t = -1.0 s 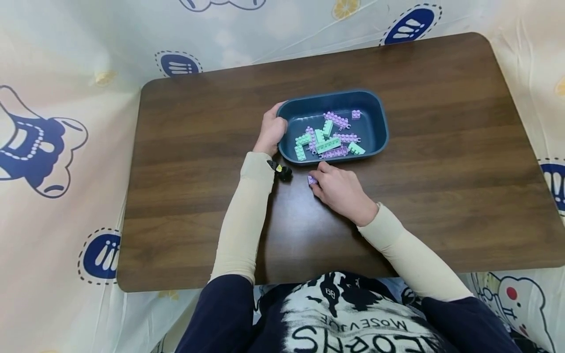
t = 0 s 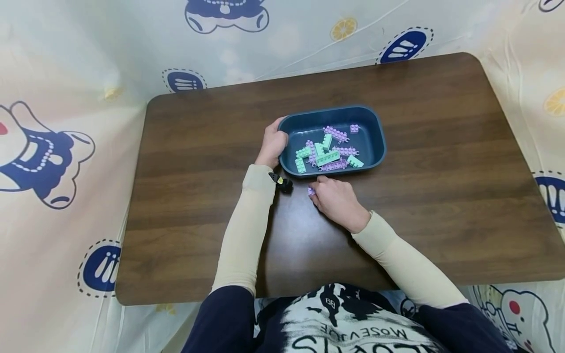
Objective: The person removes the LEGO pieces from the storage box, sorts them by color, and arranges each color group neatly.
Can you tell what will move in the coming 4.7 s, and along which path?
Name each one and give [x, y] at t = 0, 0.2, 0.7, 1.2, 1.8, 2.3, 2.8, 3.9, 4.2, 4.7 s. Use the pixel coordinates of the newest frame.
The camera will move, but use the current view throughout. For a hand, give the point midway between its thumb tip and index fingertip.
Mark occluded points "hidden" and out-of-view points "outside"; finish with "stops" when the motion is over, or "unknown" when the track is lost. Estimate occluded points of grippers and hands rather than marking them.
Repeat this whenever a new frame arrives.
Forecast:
right hand: [302, 191] [302, 191] [302, 194] [302, 196] [333, 144] [341, 129] [341, 125] [339, 133] stops

